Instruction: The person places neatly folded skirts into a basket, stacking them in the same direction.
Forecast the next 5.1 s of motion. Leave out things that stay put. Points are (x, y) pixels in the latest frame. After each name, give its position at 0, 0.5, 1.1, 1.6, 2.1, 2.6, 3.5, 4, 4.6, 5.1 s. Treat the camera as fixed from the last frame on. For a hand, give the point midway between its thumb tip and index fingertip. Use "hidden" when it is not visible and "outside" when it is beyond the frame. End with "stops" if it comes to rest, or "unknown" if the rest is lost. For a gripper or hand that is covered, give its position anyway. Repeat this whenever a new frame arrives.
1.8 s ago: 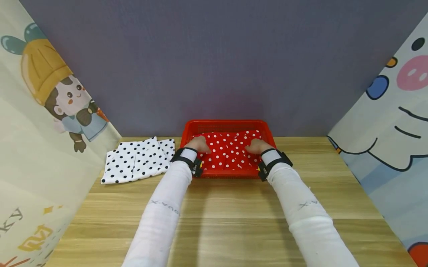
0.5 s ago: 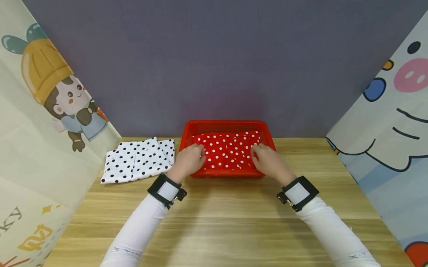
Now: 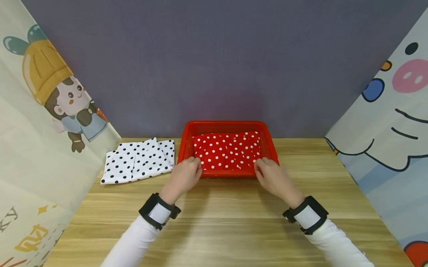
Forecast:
folded white skirt with black polka dots: (139, 160) (139, 160) (139, 160) (139, 160) (139, 160) (139, 160) (140, 170) (140, 181) (141, 195) (148, 204)
left hand: (199, 171) (192, 184) (178, 185) (164, 174) (157, 165) (145, 163) (148, 178) (148, 190) (147, 205) (154, 214)
right hand: (259, 173) (259, 189) (254, 199) (245, 201) (239, 204) (238, 205) (236, 207) (234, 208) (233, 209) (227, 211)

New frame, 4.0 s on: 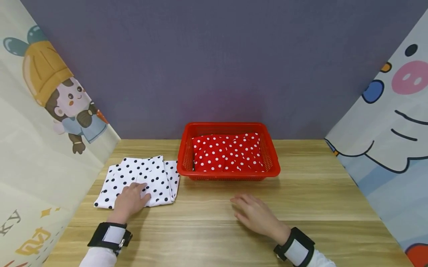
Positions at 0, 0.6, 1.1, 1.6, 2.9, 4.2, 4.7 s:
folded white skirt with black polka dots: (139, 182) (141, 196) (147, 205) (160, 213) (191, 217) (224, 216) (231, 216)
left hand: (147, 191) (147, 207) (153, 215) (168, 226) (183, 223) (194, 220) (201, 219)
right hand: (234, 210) (233, 210) (226, 213) (214, 220) (223, 228) (256, 226) unknown

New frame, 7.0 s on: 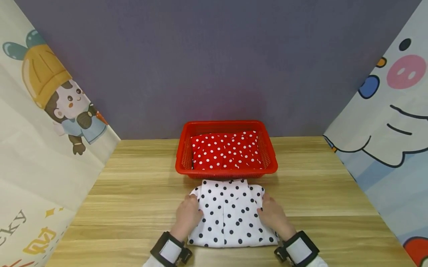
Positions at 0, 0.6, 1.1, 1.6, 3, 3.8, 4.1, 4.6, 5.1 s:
folded white skirt with black polka dots: (229, 214) (230, 216) (229, 216) (229, 200) (228, 158) (227, 144) (228, 142) (226, 146) (227, 149)
left hand: (198, 209) (197, 209) (195, 210) (195, 196) (197, 149) (198, 136) (197, 133) (199, 139) (202, 140)
right hand: (265, 205) (264, 205) (269, 210) (268, 197) (261, 150) (260, 134) (259, 131) (256, 133) (255, 137)

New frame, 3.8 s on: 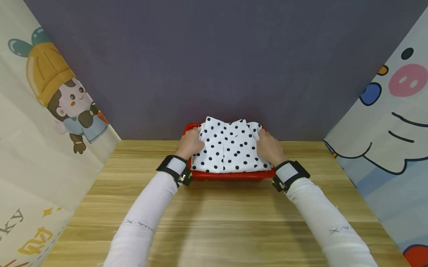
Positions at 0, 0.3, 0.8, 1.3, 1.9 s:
left hand: (200, 137) (200, 134) (201, 141) (203, 142) (203, 147)
right hand: (262, 138) (261, 134) (258, 137) (257, 140) (256, 146)

